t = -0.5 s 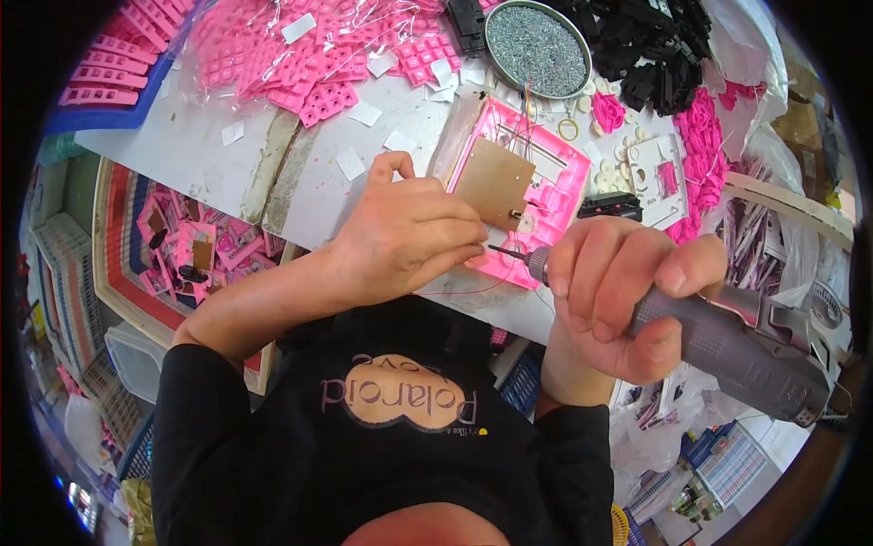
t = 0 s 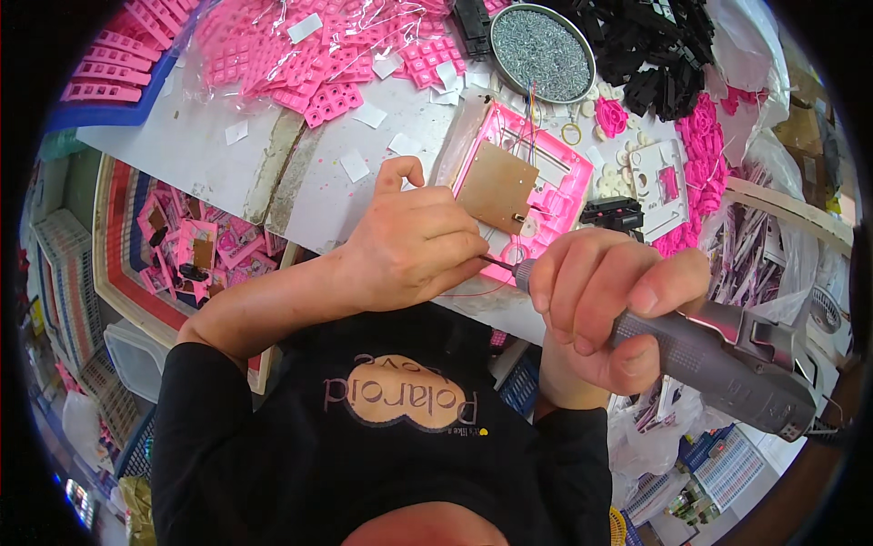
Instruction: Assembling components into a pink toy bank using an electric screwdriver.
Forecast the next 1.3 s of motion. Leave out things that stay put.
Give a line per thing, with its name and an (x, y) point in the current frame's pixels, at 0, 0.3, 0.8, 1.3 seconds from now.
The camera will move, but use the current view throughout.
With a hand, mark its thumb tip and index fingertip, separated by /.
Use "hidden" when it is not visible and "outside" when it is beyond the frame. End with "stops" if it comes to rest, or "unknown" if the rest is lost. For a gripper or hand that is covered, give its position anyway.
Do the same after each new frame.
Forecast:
gray electric screwdriver: (679, 345) (670, 308) (635, 297) (761, 208)
left hand: (471, 264)/(481, 247) (475, 251)/(471, 212) (467, 253)/(465, 216) (462, 260)/(470, 245)
right hand: (637, 372)/(650, 293) (597, 269)/(611, 218) (505, 235)/(541, 215) (552, 203)/(613, 129)

